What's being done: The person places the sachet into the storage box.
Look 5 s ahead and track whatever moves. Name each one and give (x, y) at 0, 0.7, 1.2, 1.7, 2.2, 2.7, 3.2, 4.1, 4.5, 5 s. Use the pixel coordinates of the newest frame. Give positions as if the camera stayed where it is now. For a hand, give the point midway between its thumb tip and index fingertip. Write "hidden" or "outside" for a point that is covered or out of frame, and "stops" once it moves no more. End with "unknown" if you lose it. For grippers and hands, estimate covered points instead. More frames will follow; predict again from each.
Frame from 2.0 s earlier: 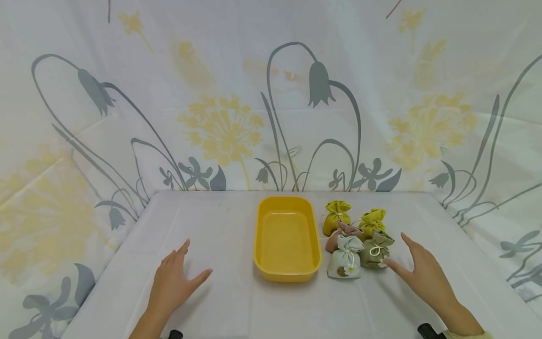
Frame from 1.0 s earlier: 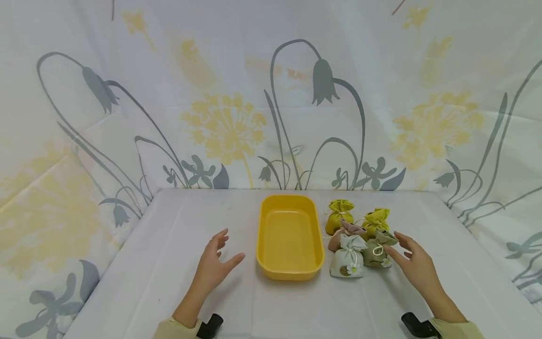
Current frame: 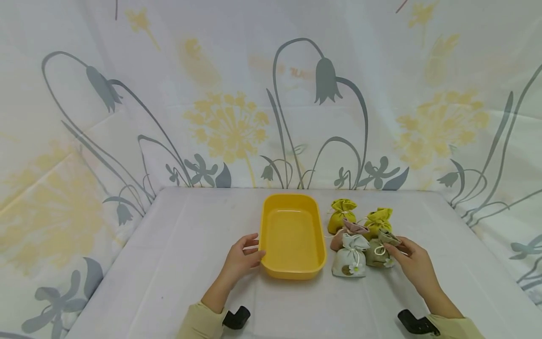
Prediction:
olive green sachet: (381, 251) (383, 250) (387, 245) (386, 237) (384, 229) (371, 223) (351, 218) (313, 211) (302, 209) (293, 207)
right hand: (387, 239) (391, 236) (396, 233) (395, 226) (395, 215) (382, 208) (362, 203) (322, 195) (311, 194) (299, 193)

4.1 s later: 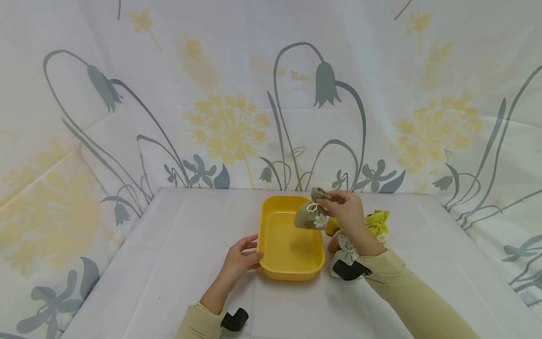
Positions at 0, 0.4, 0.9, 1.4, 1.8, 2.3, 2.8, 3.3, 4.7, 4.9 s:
olive green sachet: (312, 212) (301, 210) (292, 208) (281, 208) stops
right hand: (321, 197) (310, 195) (297, 194) (287, 194) (282, 196) (284, 196) (291, 199) (290, 209) (314, 245) (318, 248)

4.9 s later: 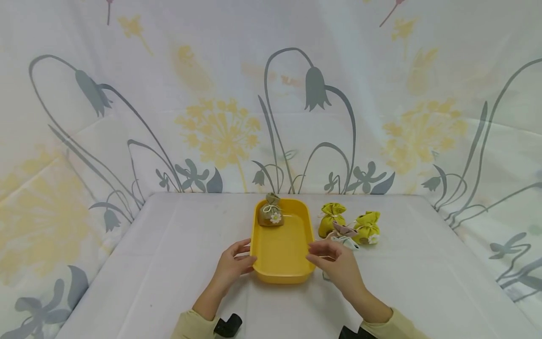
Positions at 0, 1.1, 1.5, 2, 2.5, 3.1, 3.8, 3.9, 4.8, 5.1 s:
pale blue-grey sachet: (346, 245) (346, 245) (346, 245) (346, 245) (346, 245) (337, 259) (336, 261) (336, 261) (333, 249) (331, 244)
right hand: (310, 250) (337, 258) (348, 253) (356, 247) (354, 242) (346, 245) (346, 244) (346, 244) (347, 232) (346, 227)

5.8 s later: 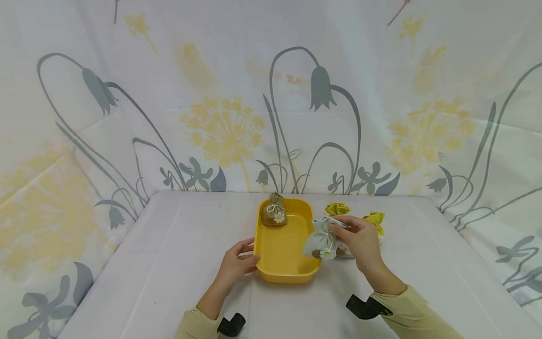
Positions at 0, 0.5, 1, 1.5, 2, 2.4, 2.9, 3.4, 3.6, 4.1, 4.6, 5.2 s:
pale blue-grey sachet: (322, 239) (310, 236) (299, 234) (288, 229) (281, 225) (277, 224) stops
right hand: (333, 221) (320, 217) (308, 214) (298, 211) (290, 208) (284, 208) (280, 207) (279, 207) (281, 209) (287, 213) (291, 221) (302, 231)

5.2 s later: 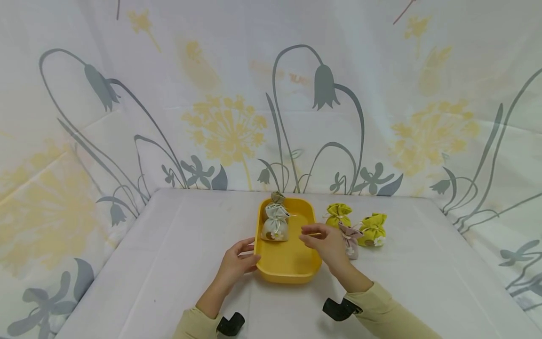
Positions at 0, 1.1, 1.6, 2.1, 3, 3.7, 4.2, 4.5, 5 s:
dusty pink sachet: (350, 241) (350, 241) (350, 241) (350, 241) (344, 244) (343, 243) (343, 243) (340, 246) (338, 243)
right hand: (303, 232) (335, 247) (350, 246) (362, 242) (357, 230) (348, 229) stops

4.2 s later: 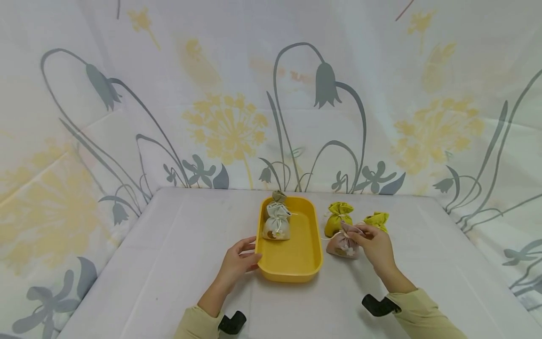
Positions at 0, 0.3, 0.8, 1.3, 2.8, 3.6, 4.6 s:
dusty pink sachet: (344, 243) (341, 245) (340, 241) (340, 236) (307, 232) (286, 234) (276, 240)
right hand: (352, 229) (351, 230) (350, 226) (347, 222) (314, 217) (292, 219) (278, 226)

